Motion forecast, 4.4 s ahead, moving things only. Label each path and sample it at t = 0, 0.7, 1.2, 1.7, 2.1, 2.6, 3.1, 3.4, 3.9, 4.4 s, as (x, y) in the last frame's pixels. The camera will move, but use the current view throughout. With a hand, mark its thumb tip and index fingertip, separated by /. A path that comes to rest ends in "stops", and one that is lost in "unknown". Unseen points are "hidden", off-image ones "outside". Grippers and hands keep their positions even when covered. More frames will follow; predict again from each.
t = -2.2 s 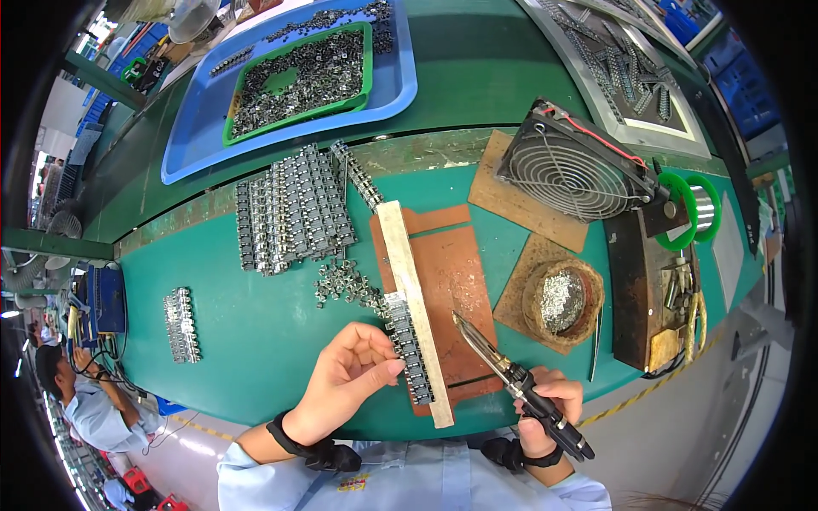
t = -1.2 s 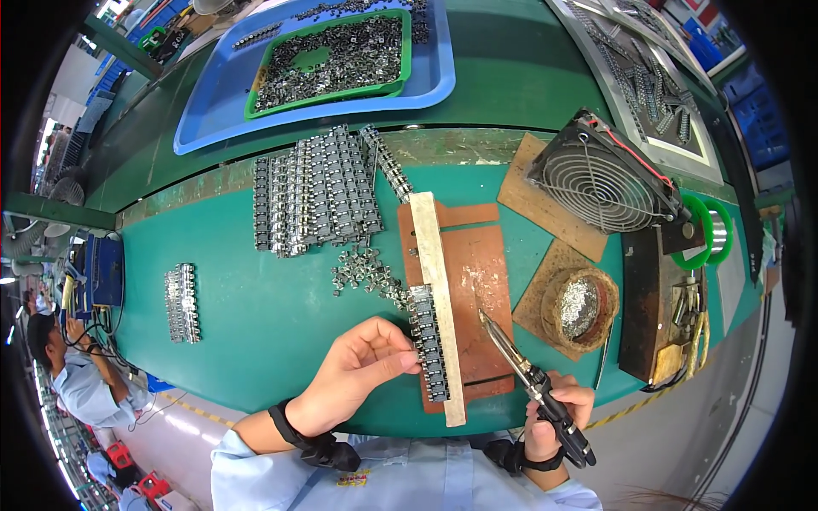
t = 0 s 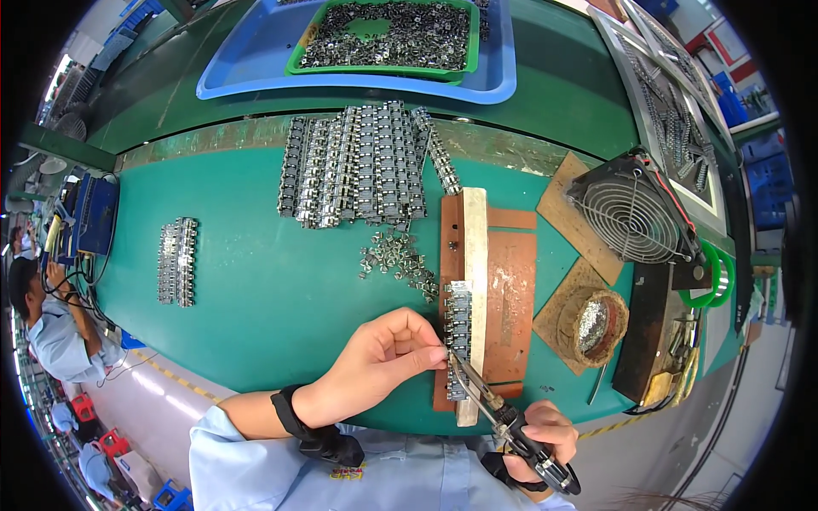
black-handled soldering iron: (514, 429) (526, 430) (514, 430) (513, 429) (584, 406) (522, 432) (514, 427) (517, 430) (513, 429) (591, 411)
right hand: (495, 454)/(529, 427) (506, 459)/(542, 432) (495, 457)/(530, 431) (497, 458)/(531, 431) (566, 423)/(591, 412) (501, 457)/(541, 432) (494, 453)/(530, 427) (496, 457)/(535, 430) (492, 457)/(531, 433) (565, 437)/(595, 419)

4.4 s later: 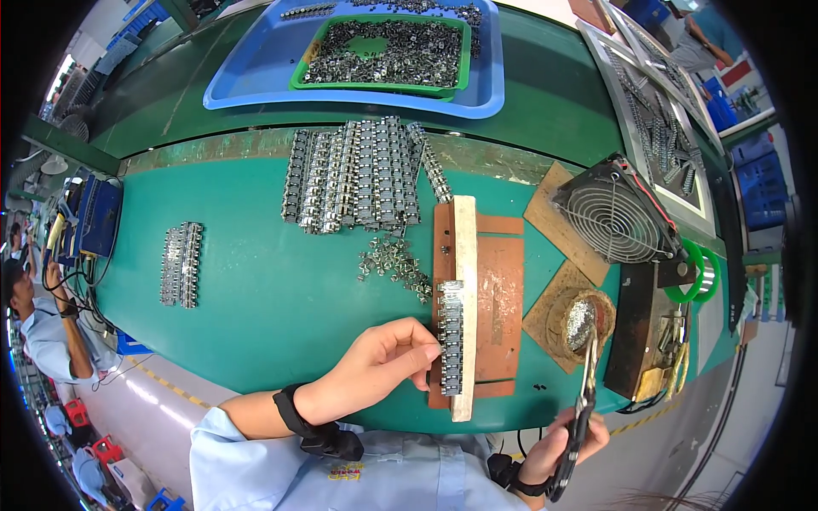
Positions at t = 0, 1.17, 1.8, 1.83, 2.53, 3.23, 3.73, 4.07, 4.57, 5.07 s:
black-handled soldering iron: (583, 408) (514, 416) (534, 419) (535, 419) (532, 394) (538, 399) (532, 400) stops
left hand: (435, 351)/(436, 357) (372, 293)/(372, 286) (385, 290)/(383, 282) (385, 290)/(384, 282) (386, 337)/(382, 331) (415, 372)/(418, 363) (424, 363)/(426, 359) (424, 356)/(430, 358) stops
right hand: (558, 433)/(588, 416) (502, 444)/(533, 416) (518, 446)/(547, 418) (519, 447)/(548, 419) (510, 415)/(546, 396) (516, 427)/(550, 405) (508, 427)/(545, 410) (508, 433)/(545, 410) stops

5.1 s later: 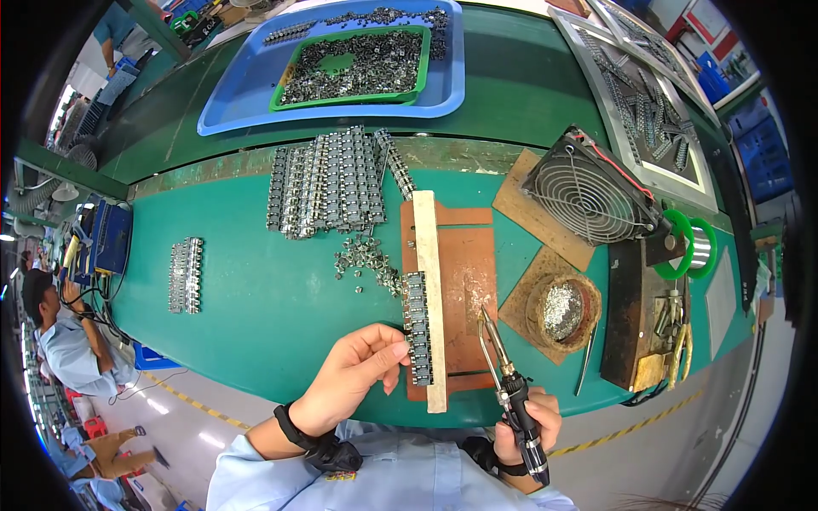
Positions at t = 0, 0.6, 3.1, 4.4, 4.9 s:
black-handled soldering iron: (515, 396) (509, 406) (480, 427) (514, 390) (514, 392)
tiny metal clip: hidden hidden (361, 290) (356, 288) (399, 353)
right hand: (491, 428)/(528, 404) (492, 435)/(526, 409) (468, 452)/(494, 428) (499, 421)/(526, 395) (499, 421)/(529, 396)

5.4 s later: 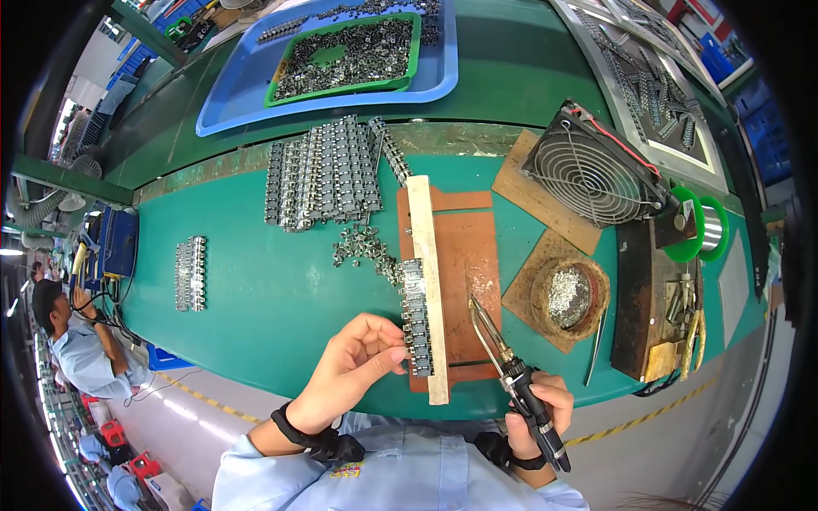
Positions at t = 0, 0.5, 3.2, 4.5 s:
black-handled soldering iron: (518, 382) hidden (496, 425) (537, 374)

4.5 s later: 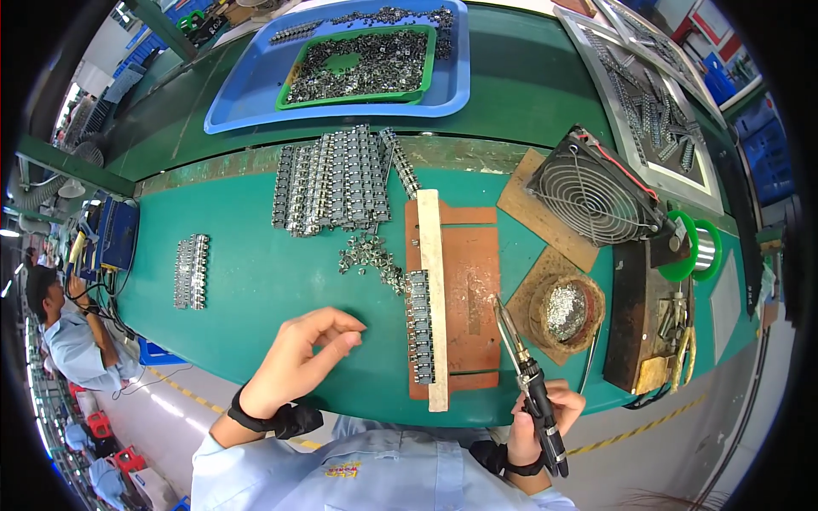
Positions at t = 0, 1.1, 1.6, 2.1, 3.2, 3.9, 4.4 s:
black-handled soldering iron: (533, 385) (526, 390) (527, 389) (524, 388) (528, 389) (492, 435) (496, 437)
tiny metal clip: hidden (336, 262) (369, 329) (409, 365) (418, 368) hidden hidden
left hand: (353, 338)/(358, 332) (330, 269)/(325, 260) (355, 335)/(357, 323) (397, 370)/(402, 364) (409, 368)/(413, 372) unknown
right hand: (517, 418)/(554, 394) (507, 420)/(546, 398) (507, 419)/(545, 397) (502, 416)/(541, 397) (517, 422)/(553, 395) (478, 465)/(512, 437) (480, 467)/(515, 440)

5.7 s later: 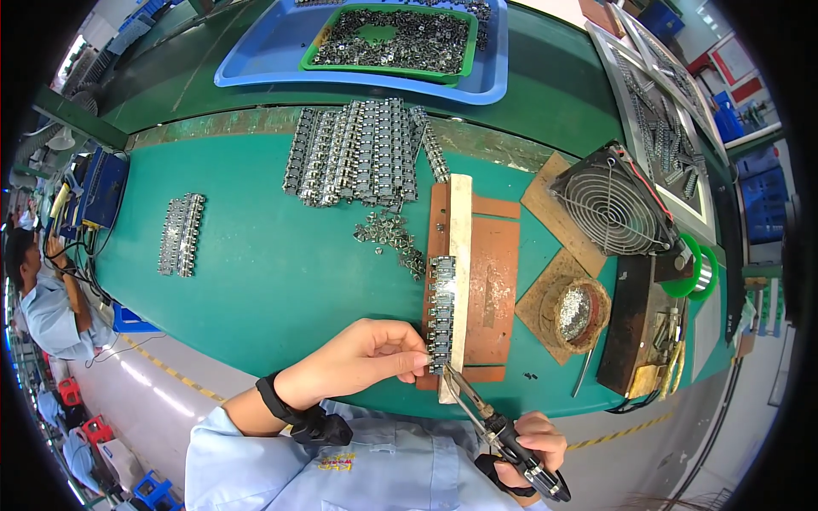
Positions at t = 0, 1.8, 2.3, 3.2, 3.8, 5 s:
black-handled soldering iron: (502, 434) (564, 402) (531, 388) (526, 385) (529, 388) (493, 437)
tiny metal clip: hidden hidden hidden (416, 356) (424, 365) (430, 369)
left hand: (423, 359)/(425, 365) (413, 355)/(417, 360) (357, 261)/(353, 244) (409, 366)/(411, 353) (416, 371)/(412, 353) (422, 371)/(421, 366)
right hand: (485, 461)/(524, 435) (539, 433)/(569, 419) (503, 409)/(542, 391) (501, 406)/(538, 389) (504, 409)/(540, 393) (469, 466)/(507, 438)

